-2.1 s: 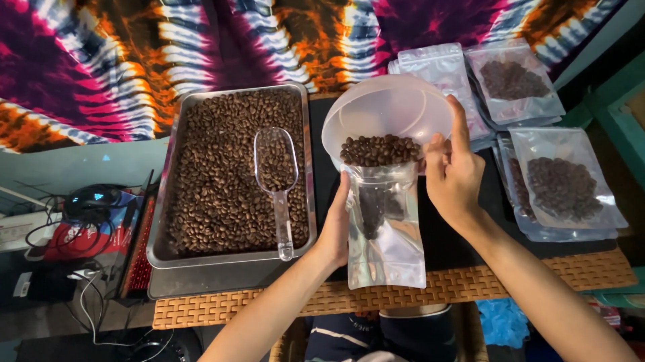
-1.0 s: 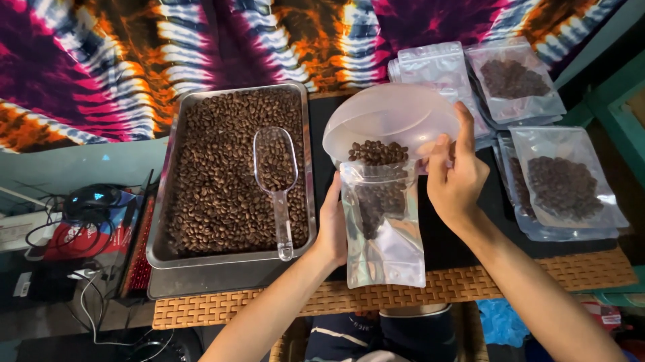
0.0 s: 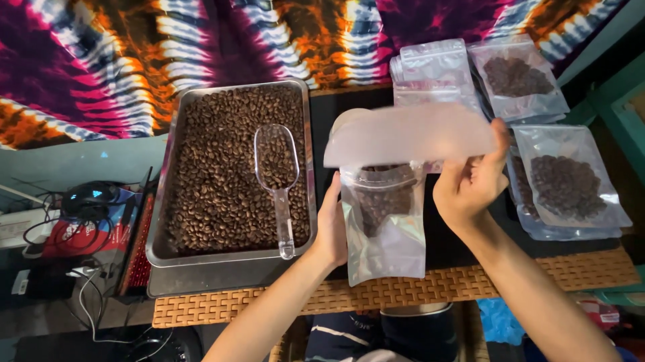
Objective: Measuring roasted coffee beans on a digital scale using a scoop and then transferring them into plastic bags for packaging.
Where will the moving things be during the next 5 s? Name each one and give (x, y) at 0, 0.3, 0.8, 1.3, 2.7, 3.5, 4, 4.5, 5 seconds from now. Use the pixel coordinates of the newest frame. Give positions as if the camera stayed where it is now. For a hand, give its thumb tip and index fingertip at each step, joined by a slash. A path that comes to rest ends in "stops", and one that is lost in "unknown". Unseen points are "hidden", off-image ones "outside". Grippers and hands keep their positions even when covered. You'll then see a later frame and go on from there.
translucent plastic weighing bowl: (408, 135) (413, 106) (357, 119) stops
silver zip pouch with coffee beans: (384, 223) (388, 226) (390, 227) (387, 228) (334, 191) (322, 178) (383, 222) (380, 206) (378, 206)
left hand: (339, 158)/(383, 165) (335, 166)/(376, 171) (336, 173)/(376, 172) (335, 174)/(381, 178) (305, 155)/(322, 145) (314, 156)/(312, 146) (364, 198)/(365, 216) (359, 182)/(357, 180) (381, 182)/(369, 186)
right hand: (464, 143)/(496, 120) (461, 122)/(489, 89) (390, 131)/(404, 103) (389, 130)/(398, 105) (366, 254)/(361, 245) (389, 226)/(387, 220) (405, 181)/(390, 176) (400, 179)/(414, 150) (393, 182)/(409, 150)

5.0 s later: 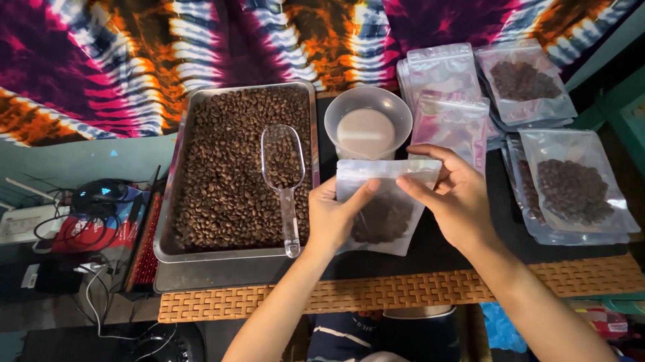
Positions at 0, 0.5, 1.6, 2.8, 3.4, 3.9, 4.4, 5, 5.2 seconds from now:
silver zip pouch with coffee beans: (383, 206) (384, 206) (584, 173) (562, 172) (570, 174) stops
empty pinkish zip pouch: (450, 130) (450, 130) (450, 130) (450, 130) (450, 130) (450, 130) (450, 130) (457, 113) (448, 103)
left hand: (386, 183)/(374, 187) (377, 175)/(373, 185) (575, 184)/(518, 150) (570, 191)/(503, 162) (551, 197)/(512, 168) (555, 206)/(501, 174) (455, 234)/(462, 227) (440, 241)/(438, 238) (437, 240)/(437, 237)
right hand: (398, 183)/(415, 151) (413, 178)/(420, 163) (602, 161)/(611, 132) (613, 167)/(628, 146) (568, 240)/(625, 182) (572, 243)/outside (589, 221)/(634, 205) (459, 157)/(449, 147) (453, 146)/(447, 136)

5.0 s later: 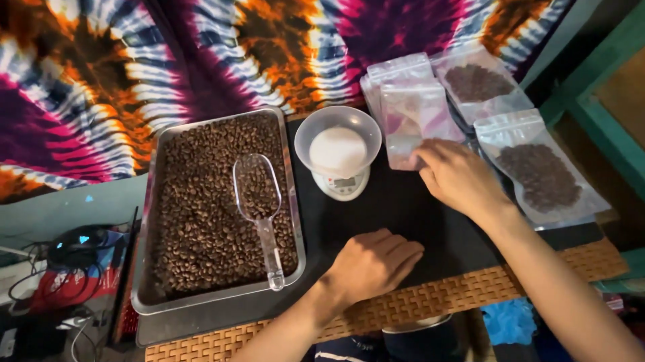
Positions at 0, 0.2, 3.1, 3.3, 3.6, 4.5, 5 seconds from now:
clear plastic scoop: (261, 208) (261, 208) (261, 208) (261, 208) (261, 208) (264, 238) (256, 183)
empty pinkish zip pouch: (419, 123) (410, 114) (394, 105) stops
left hand: (420, 253)/(418, 250) (417, 252)/(417, 248) (229, 170)/(227, 175) (231, 183)/(235, 187) (215, 191)/(224, 195) (219, 174)/(217, 169) (224, 166)/(236, 163)

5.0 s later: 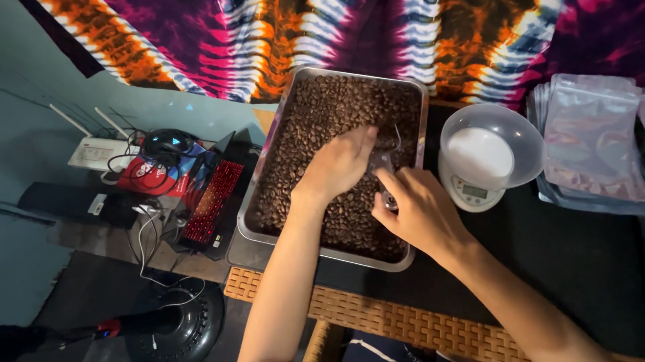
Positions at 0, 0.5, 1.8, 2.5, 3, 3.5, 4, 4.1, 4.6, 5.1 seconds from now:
clear plastic scoop: (383, 157) (381, 144) (435, 142) (466, 157) (498, 145) (560, 149) (563, 156) (557, 154) (555, 168) (555, 163)
left hand: (377, 129)/(377, 130) (350, 104)/(352, 102) (365, 106)/(373, 97) (370, 110)/(390, 105) (412, 123)/(417, 111) (494, 169)/(473, 100) (513, 175)/(478, 116) (505, 175)/(470, 117) (510, 188)/(473, 131) (508, 184)/(467, 129)
right hand: (376, 195)/(376, 174) (383, 190)/(382, 168) (499, 179)/(503, 164) (539, 165)/(518, 157) (563, 157)/(544, 154) (632, 153)/(607, 154) (557, 222)/(564, 198) (529, 237)/(532, 216) (564, 222)/(572, 208) (577, 210)/(573, 206)

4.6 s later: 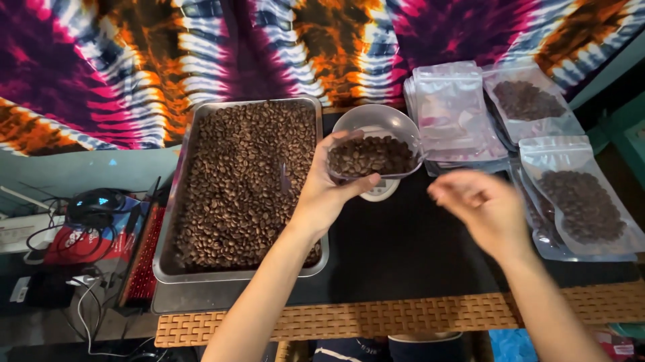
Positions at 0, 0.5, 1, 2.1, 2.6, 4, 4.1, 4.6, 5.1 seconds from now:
clear plastic scoop: (398, 153) (397, 149) (411, 152) (461, 135) (462, 136) (466, 138) stops
left hand: (376, 177)/(345, 134) (375, 174)/(341, 133) (379, 179)/(339, 124) (358, 180)/(355, 163) stops
right hand: (434, 194)/(438, 180) (435, 182)/(434, 179) (408, 170)/(433, 154) (445, 150)/(472, 124) (444, 150)/(475, 116) (444, 149)/(485, 125) stops

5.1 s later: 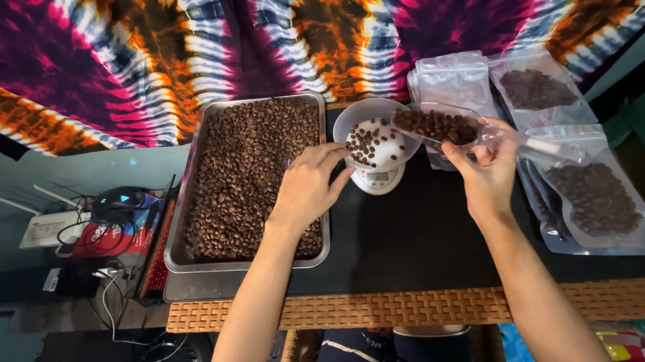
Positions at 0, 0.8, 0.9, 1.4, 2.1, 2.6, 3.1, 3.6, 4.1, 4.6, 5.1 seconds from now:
right hand: (441, 140)/(482, 118) (455, 143)/(484, 115) (455, 141)/(481, 114) (458, 140)/(484, 113) (445, 147)/(475, 117) (440, 146)/(478, 124) (456, 141)/(489, 122) (456, 143)/(492, 122) (433, 149)/(480, 126) (450, 141)/(493, 125) (429, 152)/(468, 115)

